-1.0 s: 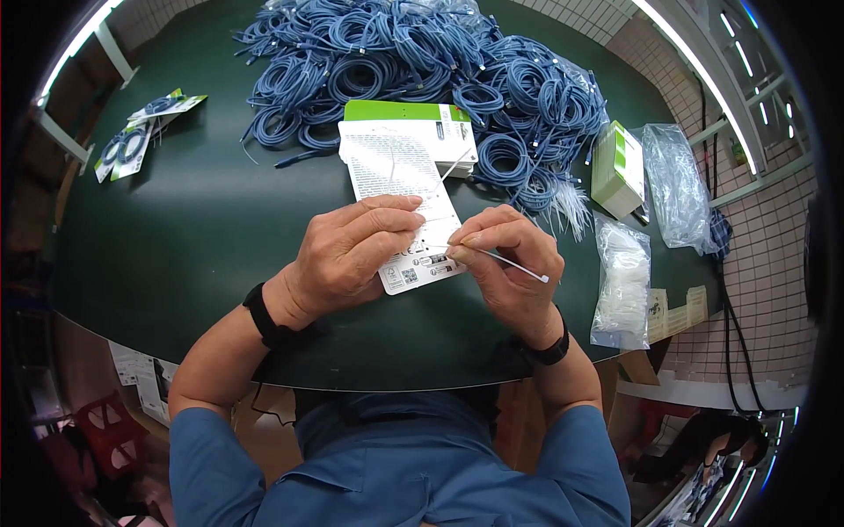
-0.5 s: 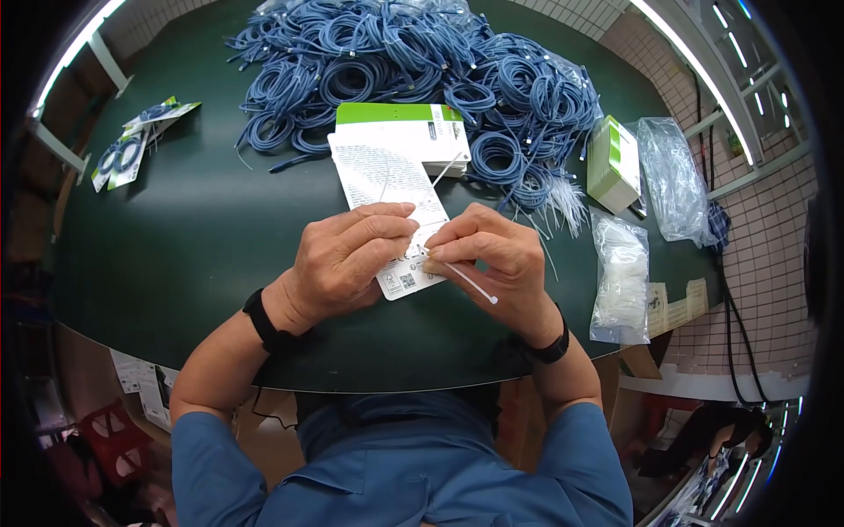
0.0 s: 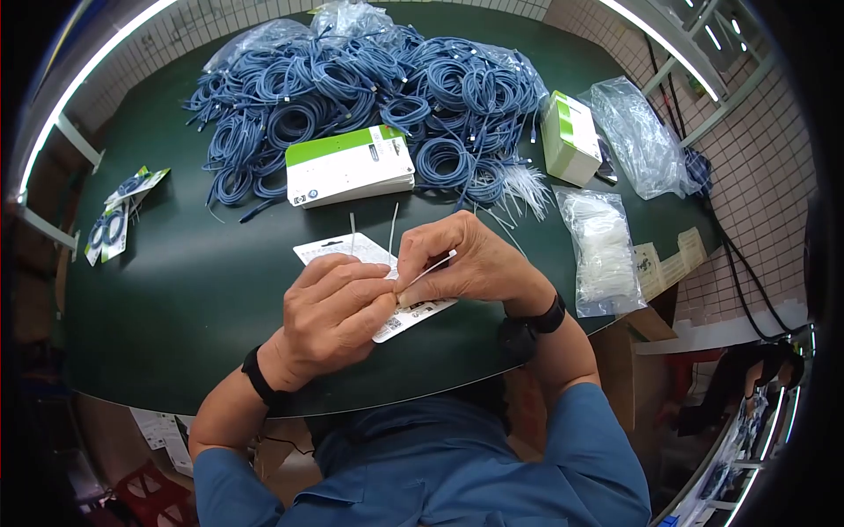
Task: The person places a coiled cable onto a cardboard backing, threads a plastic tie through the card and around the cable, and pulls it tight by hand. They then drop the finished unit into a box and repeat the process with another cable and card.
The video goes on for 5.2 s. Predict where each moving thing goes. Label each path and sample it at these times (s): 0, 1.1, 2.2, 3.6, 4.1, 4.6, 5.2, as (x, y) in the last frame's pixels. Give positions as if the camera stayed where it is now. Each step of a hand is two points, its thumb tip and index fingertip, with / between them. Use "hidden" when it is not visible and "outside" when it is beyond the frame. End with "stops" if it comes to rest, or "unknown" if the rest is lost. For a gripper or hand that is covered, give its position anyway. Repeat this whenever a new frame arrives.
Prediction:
white and green backing card: (373, 279) (382, 247) (374, 236) (389, 252) stops
coiled blue cable: hidden (382, 251) (379, 235) (390, 249) stops
white plastic zip tie: (426, 271) hidden (378, 243) (395, 215) (394, 217) (395, 230) hidden
left hand: (385, 303)/(389, 293) (369, 215)/(377, 192) (360, 212)/(368, 183) (377, 225)/(381, 193) unknown
right hand: (406, 303)/(406, 288) (395, 230)/(389, 222) (380, 278)/(393, 272) (413, 242)/(393, 233) (408, 239)/(395, 231) (406, 234)/(398, 224) (408, 224)/(398, 220)

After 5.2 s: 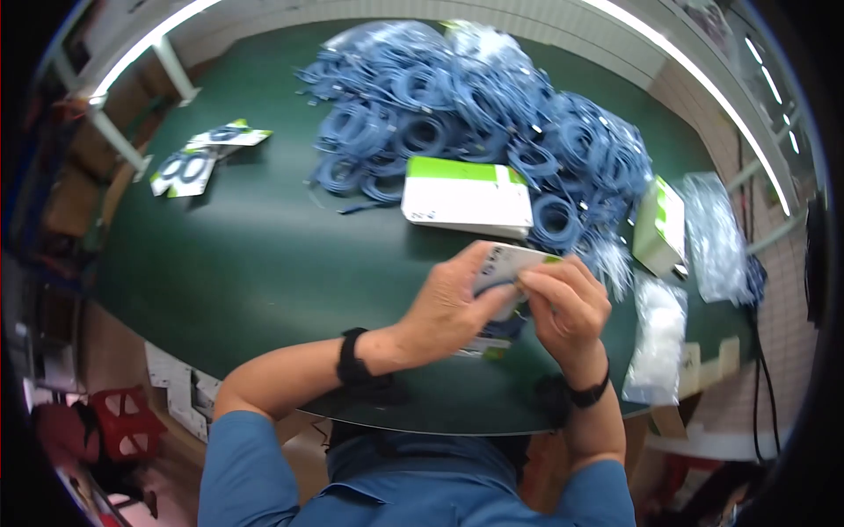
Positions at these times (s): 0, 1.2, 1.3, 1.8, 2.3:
white and green backing card: (501, 298) (527, 323) (525, 325) (520, 328) (499, 324)
coiled blue cable: (505, 306) (523, 328) (520, 330) (514, 334) (498, 325)
white plastic zip tie: hidden (533, 315) (533, 317) (522, 313) (534, 266)
left hand: (510, 288)/(513, 258) (527, 316)/(534, 285) (523, 317)/(530, 285) (524, 324)/(527, 290) (520, 294)/(512, 269)
right hand: (529, 281)/(528, 277) (545, 282)/(536, 289) (542, 283)/(539, 288) (532, 270)/(538, 275) (549, 253)/(552, 261)

